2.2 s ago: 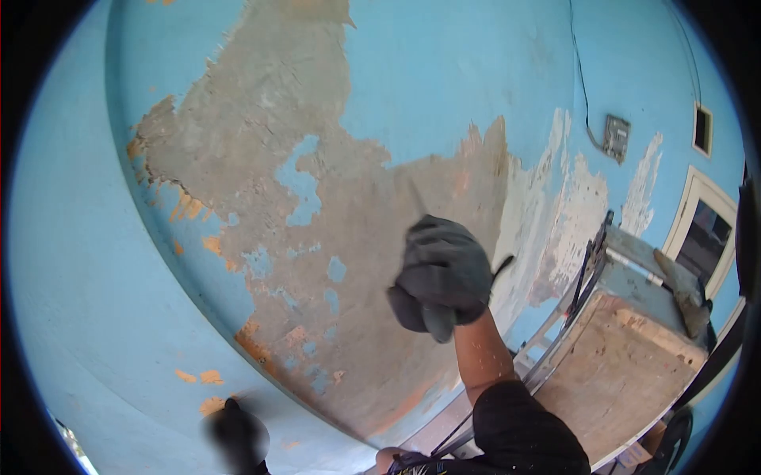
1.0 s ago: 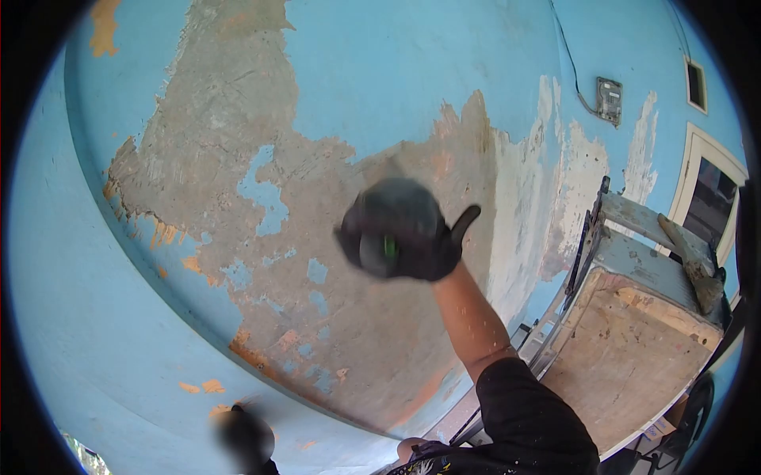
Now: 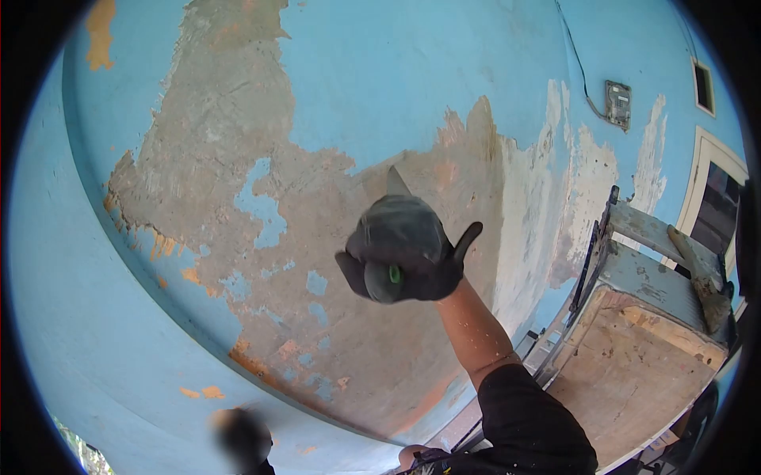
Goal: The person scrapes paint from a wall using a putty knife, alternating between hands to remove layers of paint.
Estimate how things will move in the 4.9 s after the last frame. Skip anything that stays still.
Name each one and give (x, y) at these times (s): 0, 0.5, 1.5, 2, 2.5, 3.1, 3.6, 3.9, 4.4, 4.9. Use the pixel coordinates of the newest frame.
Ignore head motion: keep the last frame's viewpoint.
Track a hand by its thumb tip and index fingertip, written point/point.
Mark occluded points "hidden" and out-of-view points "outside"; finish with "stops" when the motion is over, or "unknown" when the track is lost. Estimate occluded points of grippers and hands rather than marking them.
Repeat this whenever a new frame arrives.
putty knife with green and black handle: (390, 226) (418, 212) (441, 208) (429, 202) (438, 178) (423, 185) (416, 187) (474, 189) (425, 193) (447, 178)
right hand: (425, 216)/(396, 199) (428, 219)/(390, 208) (432, 212)/(425, 191) (431, 273)/(408, 233) (443, 184)/(438, 176) (425, 179)/(438, 187) (423, 180)/(434, 199) (481, 185)/(484, 193) (441, 191)/(445, 202) (452, 167)/(450, 170)

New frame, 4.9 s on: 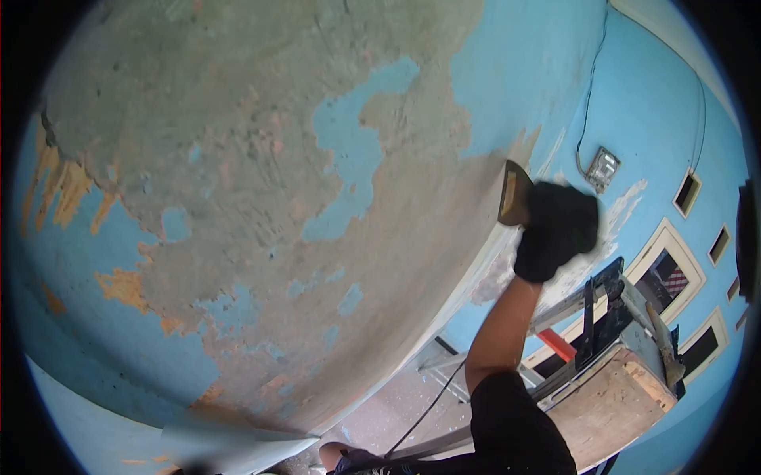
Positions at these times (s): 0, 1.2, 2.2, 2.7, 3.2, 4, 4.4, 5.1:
putty knife with green and black handle: (537, 207) (553, 225) (560, 222) (560, 214) (563, 217) (547, 200) (581, 233) (572, 211)
right hand: (549, 199)/(544, 201) (614, 240)/(589, 249) (578, 233)/(587, 242) (583, 207)/(581, 221) (562, 214)/(574, 213) (549, 175)/(548, 179) (587, 241)/(588, 239) (575, 205)/(587, 213)

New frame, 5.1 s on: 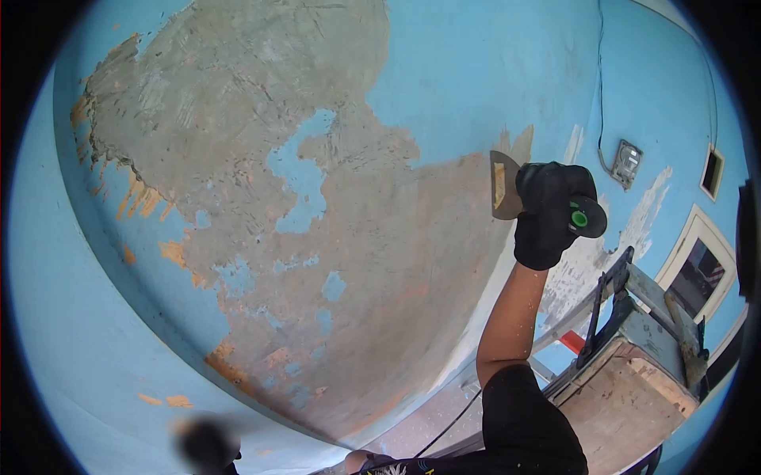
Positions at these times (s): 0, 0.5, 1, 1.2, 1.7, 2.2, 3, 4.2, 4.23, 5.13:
putty knife with green and black handle: (533, 198) (533, 202) (536, 202) (526, 193) (530, 197) (525, 191) (486, 339) (594, 412) (701, 287) hidden
right hand: (535, 193)/(550, 199) (536, 176)/(548, 181) (543, 179)/(548, 191) (531, 173)/(541, 178) (542, 180)/(549, 188) (530, 172)/(538, 175) (515, 313)/(511, 330) (471, 357)/(472, 342) (471, 356)/(471, 341) (475, 352)/(481, 346)

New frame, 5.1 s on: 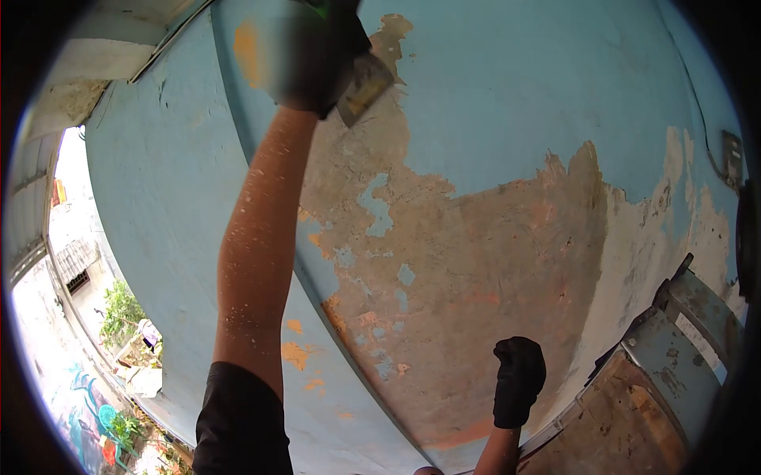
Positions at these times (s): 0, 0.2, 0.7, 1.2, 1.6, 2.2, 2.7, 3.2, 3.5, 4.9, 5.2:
putty knife with green and black handle: (339, 50) (354, 67) (372, 83) (356, 55) (338, 51) (374, 52) (404, 90) (364, 59) (382, 86) (368, 64) (368, 66)
left hand: outside/(343, 11) (353, 1)/(350, 19) (382, 35)/(383, 35) (375, 22)/(367, 20) outside outside (397, 36)/(399, 36) (362, 0)/(358, 15) (367, 26)/(373, 31) (374, 4)/(367, 25) outside/(369, 8)
right hand: (505, 350)/(509, 345) (504, 351)/(507, 346) (506, 355)/(510, 344) (504, 355)/(508, 346) (507, 358)/(510, 345) (514, 359)/(515, 347) (526, 358)/(522, 351) (530, 358)/(523, 355) (532, 358)/(524, 356) (556, 386)/(535, 360) (561, 393)/(540, 366)

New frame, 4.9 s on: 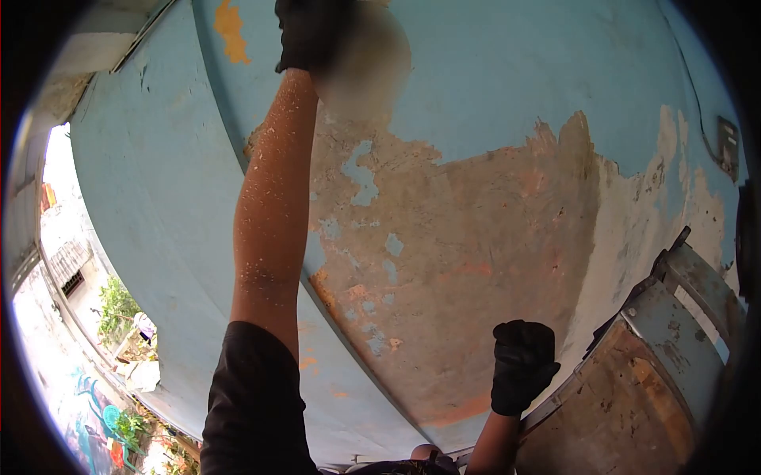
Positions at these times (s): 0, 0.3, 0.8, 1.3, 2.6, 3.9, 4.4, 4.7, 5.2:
putty knife with green and black handle: (347, 30) (347, 31) (351, 44) (399, 120) (330, 39) (357, 104) (375, 81) (377, 120) (393, 153)
left hand: outside outside outside/(346, 9) (404, 69)/(402, 64) outside/(326, 0) (364, 61)/(366, 58) (393, 39)/(386, 35) (385, 66)/(381, 64) (403, 105)/(403, 97)
right hand: (553, 359)/(530, 331) (559, 367)/(535, 338) (560, 366)/(537, 339) (556, 372)/(532, 337) (563, 376)/(541, 343) (568, 376)/(532, 329) (570, 377)/(527, 336) (561, 379)/(531, 347) (571, 376)/(529, 337)

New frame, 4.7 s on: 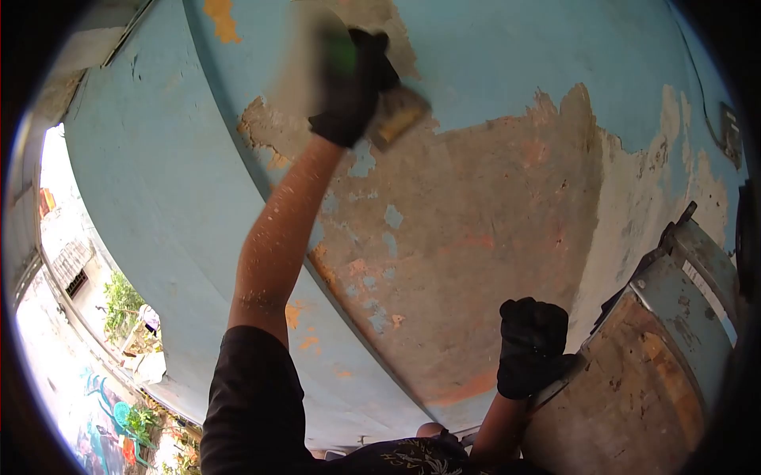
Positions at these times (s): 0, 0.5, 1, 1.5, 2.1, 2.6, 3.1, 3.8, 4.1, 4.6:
putty knife with green and black handle: (371, 88) (388, 121) (329, 50) (357, 92) (344, 65) (426, 137) (353, 58) (286, 37) (341, 34) (383, 93)
left hand: (377, 34)/(373, 33) (398, 73)/(397, 65) (326, 8)/(334, 4) (364, 42)/(367, 38) (343, 27)/(348, 22) (445, 108)/(449, 89) (339, 17)/(348, 12) outside outside (386, 44)/(394, 39)
right hand: (569, 355)/(537, 321) (579, 352)/(535, 311) (580, 357)/(535, 308) (584, 341)/(546, 313) (582, 355)/(537, 307) (556, 350)/(540, 329) (560, 352)/(536, 328) (564, 356)/(538, 319) (572, 357)/(531, 310) (559, 354)/(525, 309)

